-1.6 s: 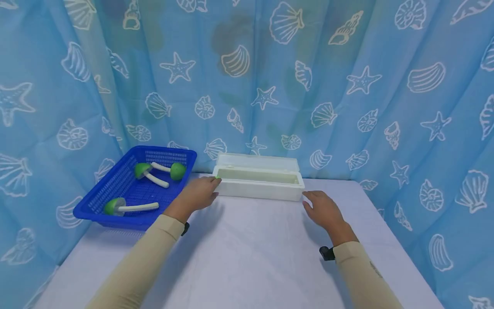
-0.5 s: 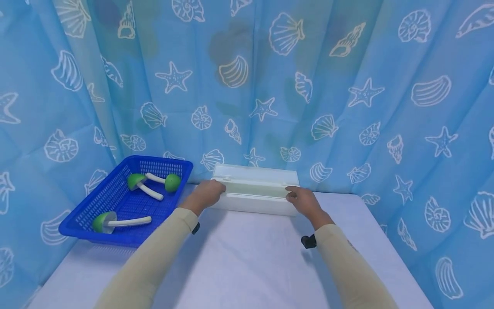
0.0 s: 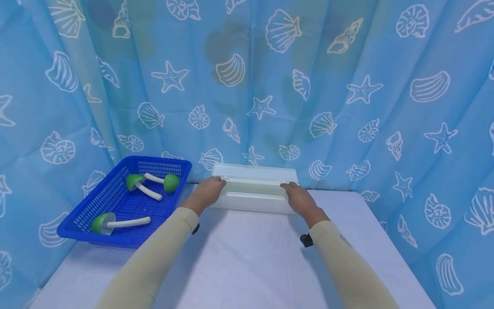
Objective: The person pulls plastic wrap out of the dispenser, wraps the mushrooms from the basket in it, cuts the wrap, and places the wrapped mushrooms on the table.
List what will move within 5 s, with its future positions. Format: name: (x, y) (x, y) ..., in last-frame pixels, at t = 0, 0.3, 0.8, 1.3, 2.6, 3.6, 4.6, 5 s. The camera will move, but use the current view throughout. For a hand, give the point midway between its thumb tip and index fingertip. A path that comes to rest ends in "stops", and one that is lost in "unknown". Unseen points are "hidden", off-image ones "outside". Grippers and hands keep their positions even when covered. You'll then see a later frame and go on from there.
clear plastic wrap: (254, 188) (254, 189) (254, 190) (256, 188) (254, 184) (256, 181) (258, 176) (258, 172)
left hand: (228, 185) (228, 183) (230, 186) (229, 184) (223, 177) (227, 167) (226, 159) (226, 152)
right hand: (288, 187) (286, 187) (283, 190) (287, 191) (292, 180) (295, 176) (299, 168) (298, 162)

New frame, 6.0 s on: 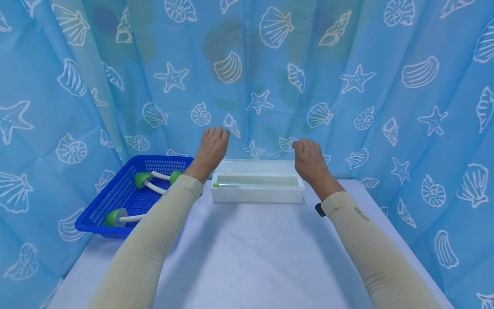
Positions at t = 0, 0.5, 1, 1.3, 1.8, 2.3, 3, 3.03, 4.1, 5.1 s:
clear plastic wrap: (259, 159) (259, 155) (259, 153) (259, 152) (259, 150) (258, 153) (258, 184) (258, 186) (265, 226) (260, 229)
left hand: (230, 138) (227, 129) (225, 124) (225, 122) (224, 118) (219, 124) (217, 182) (216, 186) (232, 254) (225, 267)
right hand: (298, 147) (301, 140) (300, 132) (301, 130) (301, 124) (301, 131) (305, 184) (305, 188) (311, 255) (301, 271)

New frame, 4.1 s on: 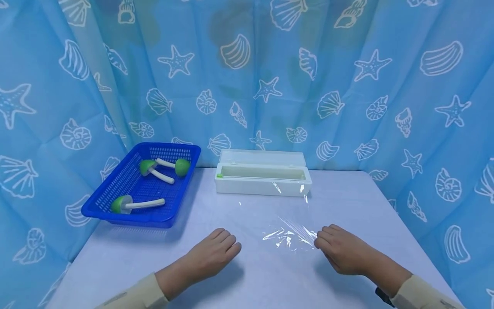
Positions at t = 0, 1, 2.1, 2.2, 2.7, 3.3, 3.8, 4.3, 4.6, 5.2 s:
green-capped toy mushroom: (137, 204) (137, 204) (137, 204) (137, 204) (137, 204) (137, 204) (137, 204) (137, 204) (137, 204) (149, 198)
left hand: (238, 246) (231, 257) (229, 248) (228, 243) (222, 213) (197, 184) (176, 174) (163, 193) (157, 200) (161, 200)
right hand: (318, 248) (307, 263) (304, 244) (305, 237) (314, 188) (312, 173) stops

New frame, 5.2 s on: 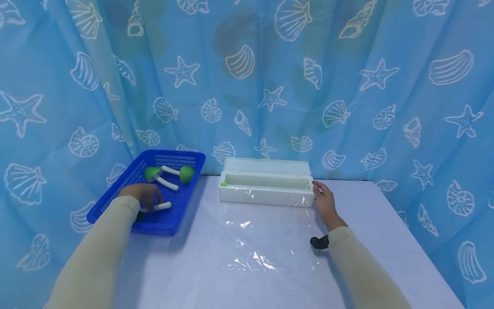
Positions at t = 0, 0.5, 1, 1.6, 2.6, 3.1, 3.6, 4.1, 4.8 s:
green-capped toy mushroom: (148, 208) (160, 193) (169, 178) (182, 171) (219, 187) (235, 200) (249, 206) (264, 223) (264, 239)
left hand: (165, 207) (180, 185) (188, 171) (202, 170) (238, 190) (253, 202) (266, 210) (278, 227) (278, 242)

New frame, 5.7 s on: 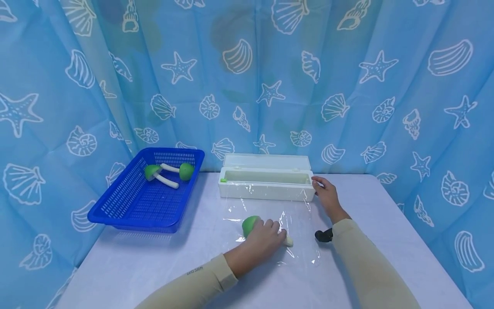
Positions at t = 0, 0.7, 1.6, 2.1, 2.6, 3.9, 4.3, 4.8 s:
left hand: (280, 234) (277, 232) (272, 238) (274, 235) (246, 233) (226, 253) (225, 247) (228, 254)

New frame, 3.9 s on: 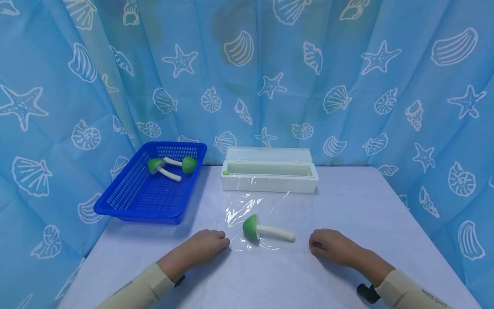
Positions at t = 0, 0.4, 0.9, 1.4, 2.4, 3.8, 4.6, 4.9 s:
clear plastic wrap: (269, 217) (269, 216) (269, 216) (269, 215) (270, 210) (270, 208) (269, 204) (270, 204)
green-capped toy mushroom: (268, 231) (268, 231) (268, 231) (268, 231) (268, 224) (268, 220) (268, 215) (269, 212)
left hand: (229, 244) (228, 239) (231, 246) (229, 238) (230, 218) (236, 222) (238, 211) (237, 212)
right hand: (311, 246) (312, 245) (313, 241) (313, 242) (310, 228) (306, 228) (304, 223) (305, 220)

